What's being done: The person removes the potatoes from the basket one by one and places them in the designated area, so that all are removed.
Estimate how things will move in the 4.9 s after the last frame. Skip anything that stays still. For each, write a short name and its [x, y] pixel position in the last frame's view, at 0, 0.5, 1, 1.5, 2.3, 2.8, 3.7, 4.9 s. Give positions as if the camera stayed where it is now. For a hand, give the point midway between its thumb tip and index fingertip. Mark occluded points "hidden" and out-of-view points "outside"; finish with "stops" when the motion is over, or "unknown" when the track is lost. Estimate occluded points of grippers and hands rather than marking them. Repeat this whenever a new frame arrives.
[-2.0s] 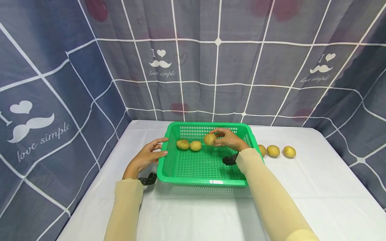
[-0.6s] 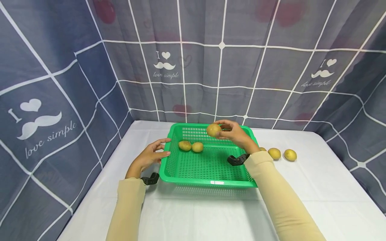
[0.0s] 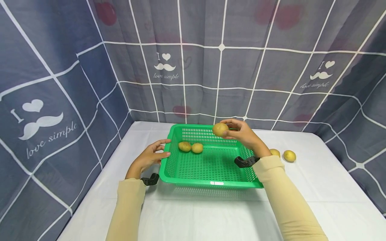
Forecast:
round yellow-brown potato: [220, 129] [229, 128] [240, 131] [252, 134] [264, 139] [269, 144] [269, 156] [266, 164]
right hand: [221, 129] [230, 127] [242, 130] [254, 133] [267, 138] [270, 144] [270, 156] [266, 165]

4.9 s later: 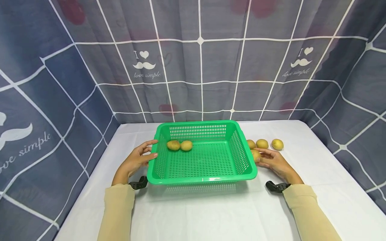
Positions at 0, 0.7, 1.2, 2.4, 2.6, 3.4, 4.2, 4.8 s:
right hand: [255, 156] [257, 156] [256, 157] [259, 157] [259, 157] [263, 153] [256, 145] [249, 141]

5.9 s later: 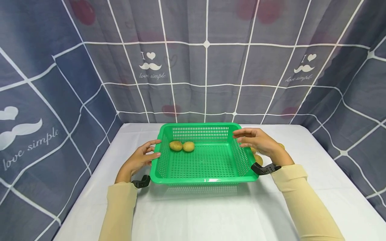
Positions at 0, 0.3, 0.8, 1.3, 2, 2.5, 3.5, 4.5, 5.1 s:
right hand: [235, 138] [229, 138] [223, 135] [215, 135] [205, 136] [200, 136] [193, 137] [190, 141] [188, 146]

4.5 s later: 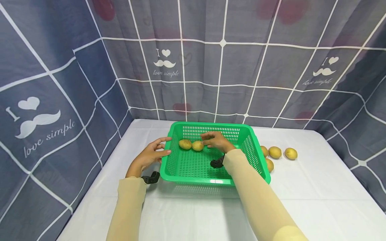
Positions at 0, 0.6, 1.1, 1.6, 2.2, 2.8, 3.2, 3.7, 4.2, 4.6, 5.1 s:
oval yellow potato: [197, 146] [197, 146] [198, 146] [199, 146] [199, 145] [199, 142] [199, 136] [202, 131] [209, 128] [217, 126] [227, 125]
right hand: [199, 141] [197, 145] [196, 147] [197, 147] [197, 145] [197, 143] [198, 137] [201, 132] [207, 129] [216, 127] [227, 126]

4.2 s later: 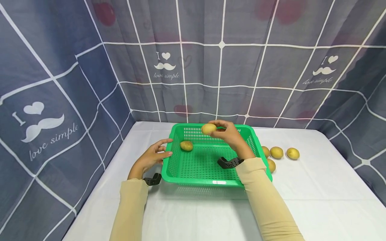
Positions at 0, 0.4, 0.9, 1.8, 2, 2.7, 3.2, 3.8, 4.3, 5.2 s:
oval yellow potato: [209, 129] [217, 127] [227, 126] [244, 127] [248, 127] [261, 131] [269, 134] [279, 141] [283, 149] [286, 158]
right hand: [208, 130] [216, 128] [227, 127] [244, 126] [247, 126] [262, 131] [271, 133] [281, 141] [286, 150] [289, 159]

